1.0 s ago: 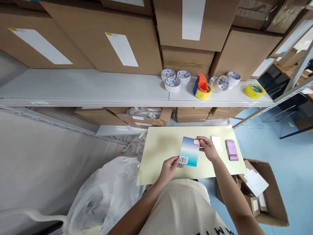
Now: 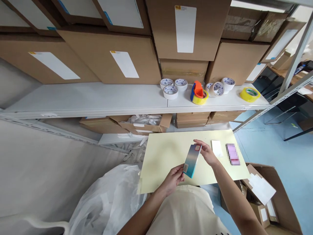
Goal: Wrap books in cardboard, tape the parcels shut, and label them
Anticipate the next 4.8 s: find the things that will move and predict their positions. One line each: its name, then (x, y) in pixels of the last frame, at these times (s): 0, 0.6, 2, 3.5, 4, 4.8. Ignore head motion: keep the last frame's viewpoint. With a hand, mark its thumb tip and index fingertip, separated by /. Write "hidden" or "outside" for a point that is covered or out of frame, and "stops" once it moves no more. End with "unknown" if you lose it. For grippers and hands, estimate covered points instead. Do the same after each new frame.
small blue cartoon book: (192, 161) (191, 157) (158, 156) (157, 144) stops
orange and blue tape dispenser: (199, 93) (199, 93) (199, 93) (199, 93) (199, 93) (207, 132)
left hand: (184, 168)/(189, 166) (184, 160)/(184, 161) (155, 164)/(156, 161) (158, 162)/(156, 157) (189, 111)/(187, 108) (207, 141)/(199, 136)
right hand: (196, 148)/(194, 143) (197, 146)/(195, 146) (164, 162)/(166, 156) (177, 157)/(179, 151) (206, 105)/(210, 101) (212, 142)/(215, 132)

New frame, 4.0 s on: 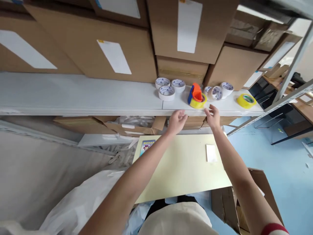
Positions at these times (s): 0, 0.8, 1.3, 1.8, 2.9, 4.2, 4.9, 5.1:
orange and blue tape dispenser: (197, 97) (204, 138) (202, 157) stops
left hand: (186, 115)/(184, 112) (204, 148)/(196, 142) (202, 168)/(197, 161) (202, 171)/(197, 161) outside outside outside outside
right hand: (204, 109)/(208, 105) (209, 149)/(212, 138) (206, 165)/(207, 158) (205, 168)/(208, 158) (150, 214)/(146, 206) outside outside outside/(79, 228)

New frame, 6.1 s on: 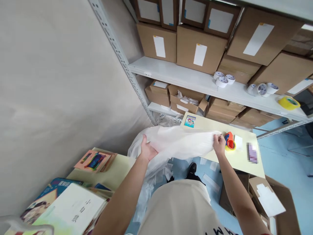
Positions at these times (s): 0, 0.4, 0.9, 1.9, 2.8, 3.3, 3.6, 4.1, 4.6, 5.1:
small blue cartoon book: (190, 121) (190, 121) (190, 121) (190, 121) (203, 132) (211, 146) (211, 147) (212, 147) (216, 144) (208, 142)
white foam wrapping sheet: (181, 142) (199, 145) (194, 144) (194, 143) (192, 144) (192, 144) (192, 144) (196, 142) (200, 140) (198, 139)
left hand: (153, 133)/(163, 136) (183, 137)/(180, 135) (181, 138)/(180, 136) (190, 135)/(187, 129) (199, 136)/(198, 132) (206, 150)/(207, 145) (206, 153)/(207, 145) (206, 156)/(209, 149) (214, 153)/(217, 149) (208, 140)/(208, 144)
right hand: (215, 133)/(217, 140) (224, 138)/(224, 142) (207, 153)/(206, 143) (200, 140)/(204, 134) (207, 136)/(208, 136) (215, 153)/(216, 150) (215, 154)/(216, 150) (214, 147)/(214, 148) (217, 150)/(219, 151) (205, 147)/(205, 145)

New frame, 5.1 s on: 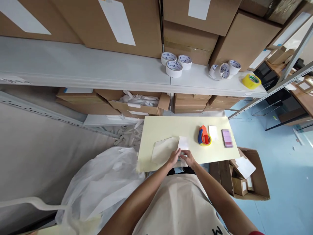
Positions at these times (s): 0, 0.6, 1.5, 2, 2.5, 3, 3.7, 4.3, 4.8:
small blue cartoon book: (182, 149) (182, 150) (180, 154) (184, 152) (172, 150) (160, 138) (151, 129) (151, 128) hidden
white foam wrapping sheet: (170, 149) (171, 151) (178, 155) (182, 151) (173, 151) (162, 139) (154, 130) stops
left hand: (181, 148)/(183, 151) (181, 151)/(179, 150) (176, 151)/(178, 154) (182, 149)/(184, 150) (167, 151)/(168, 157) (156, 143)/(157, 143) (147, 138)/(147, 138) (154, 165)/(155, 164) (150, 218)/(148, 213)
right hand: (180, 156)/(180, 151) (184, 157)/(186, 150) (181, 160)/(183, 153) (185, 152)/(185, 148) (177, 158)/(178, 152) (165, 146)/(167, 140) (159, 141)/(162, 134) (175, 159)/(174, 153) (163, 178)/(164, 176)

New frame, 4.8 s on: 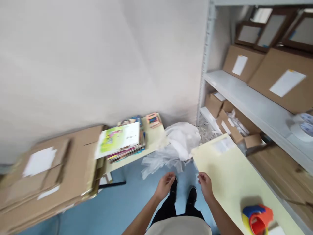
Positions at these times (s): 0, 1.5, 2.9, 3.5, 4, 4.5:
flattened cardboard with white label: (39, 168) outside outside outside outside outside
right hand: (198, 174)/(198, 174) (39, 176)/(53, 166) (36, 179)/(52, 168) (32, 189)/(43, 176) (13, 194)/(28, 183) (22, 195)/(46, 172)

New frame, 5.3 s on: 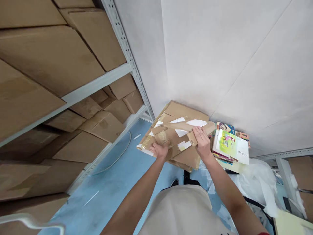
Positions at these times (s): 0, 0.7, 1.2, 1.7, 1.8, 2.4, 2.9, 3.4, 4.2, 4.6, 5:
small folding cardboard box: (169, 136) (202, 152) outside outside outside outside outside outside outside outside outside
flattened cardboard with white label: (201, 129) (176, 120) (176, 120) hidden hidden hidden hidden hidden hidden hidden hidden
left hand: (170, 141)/(163, 139) (186, 144)/(181, 135) (293, 206)/(279, 191) unknown
right hand: (196, 138)/(191, 129) (232, 181)/(246, 171) outside outside outside outside outside outside outside outside outside

